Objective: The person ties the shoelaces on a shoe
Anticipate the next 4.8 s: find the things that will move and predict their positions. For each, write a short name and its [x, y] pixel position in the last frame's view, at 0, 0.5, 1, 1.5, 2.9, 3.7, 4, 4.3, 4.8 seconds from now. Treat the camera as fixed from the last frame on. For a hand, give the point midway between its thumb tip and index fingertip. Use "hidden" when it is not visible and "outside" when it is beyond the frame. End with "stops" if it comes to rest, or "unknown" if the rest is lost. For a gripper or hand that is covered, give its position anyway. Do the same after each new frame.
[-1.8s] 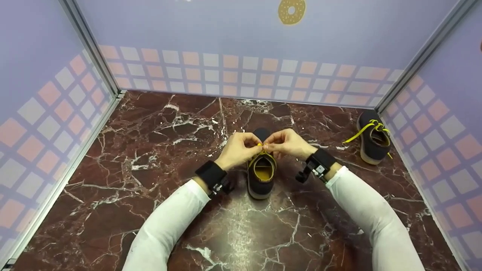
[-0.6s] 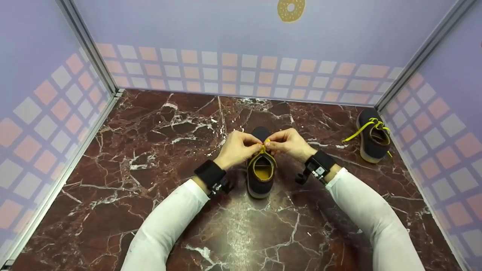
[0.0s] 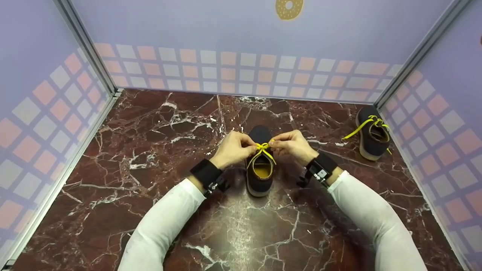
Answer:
dark sneaker with yellow laces: [261, 161] [260, 161] [260, 161] [259, 160] [221, 138] [216, 135] stops
left hand: [253, 145] [245, 150] [249, 141] [250, 141] [219, 121] [215, 119] [216, 118] [217, 118] [224, 104]
right hand: [267, 141] [270, 147] [269, 145] [266, 144] [227, 122] [223, 118] [223, 118] [221, 119] [235, 109]

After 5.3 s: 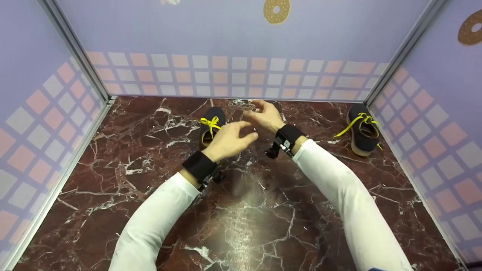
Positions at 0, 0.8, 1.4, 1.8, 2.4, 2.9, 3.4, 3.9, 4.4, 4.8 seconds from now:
dark sneaker with yellow laces: [363, 130] [363, 130] [363, 130] [363, 130] [360, 126] [361, 125] [361, 125] [360, 127] [352, 129] [331, 125]
left hand: [251, 126] [259, 142] [262, 150] [261, 151] [262, 159] [258, 166] [256, 165] [259, 166] [263, 169] [264, 169]
right hand: [247, 104] [287, 100] [318, 108] [344, 114] [360, 123] [361, 126] [361, 127] [364, 125] [356, 122] [336, 118]

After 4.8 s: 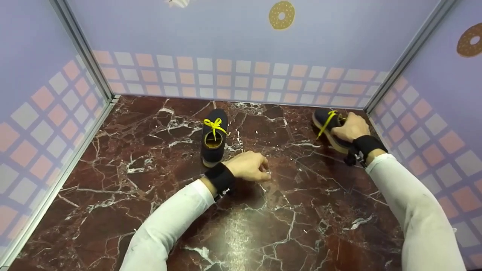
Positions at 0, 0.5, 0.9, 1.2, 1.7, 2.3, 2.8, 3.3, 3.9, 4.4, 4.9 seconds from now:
dark sneaker with yellow laces: [333, 129] [317, 129] [295, 132] [282, 136] [275, 144] [269, 155] [270, 154] [270, 154] [272, 157] [269, 164] [268, 163]
left hand: [266, 171] [272, 165] [280, 149] [282, 142] [275, 147] [262, 148] [262, 137] [263, 132] [267, 125] [270, 131] [272, 132]
right hand: [337, 123] [319, 120] [297, 125] [286, 129] [276, 141] [266, 154] [282, 149] [277, 142] [278, 123] [272, 124] [271, 121]

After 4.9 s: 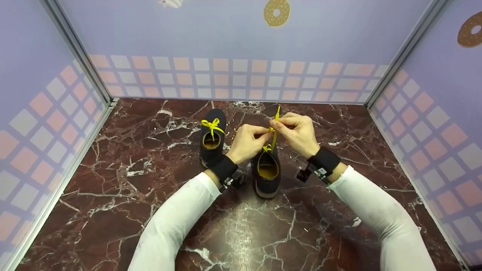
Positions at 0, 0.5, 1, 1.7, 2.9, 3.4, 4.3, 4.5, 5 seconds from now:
right hand: [268, 120] [267, 119] [263, 119] [274, 131] [270, 144] [267, 144] [264, 141] [265, 136] [271, 120]

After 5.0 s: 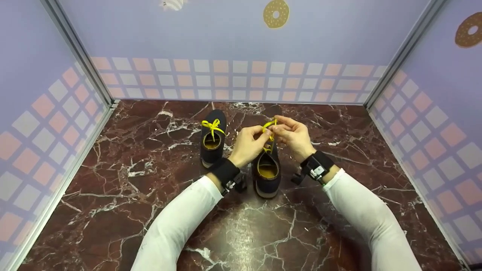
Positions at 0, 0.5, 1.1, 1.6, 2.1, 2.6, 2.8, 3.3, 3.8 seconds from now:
left hand: [268, 132] [264, 125] [253, 119] [245, 120] [245, 121] [245, 121] [245, 121] [242, 122] [239, 123]
right hand: [270, 120] [279, 114] [282, 112] [283, 113] [286, 115] [287, 115] [288, 116] [291, 117] [293, 118]

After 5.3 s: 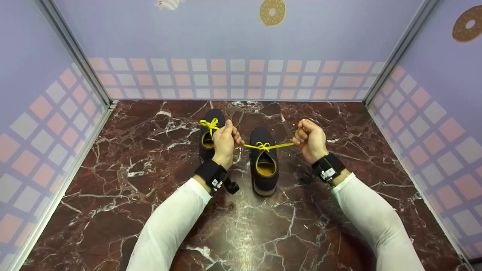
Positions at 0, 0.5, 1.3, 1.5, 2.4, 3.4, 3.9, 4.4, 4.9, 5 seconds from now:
left hand: [229, 124] [226, 127] [240, 121] [250, 128] [254, 153] [258, 153] [261, 147] [262, 144] stops
right hand: [299, 121] [301, 125] [299, 122] [291, 123] [272, 150] stops

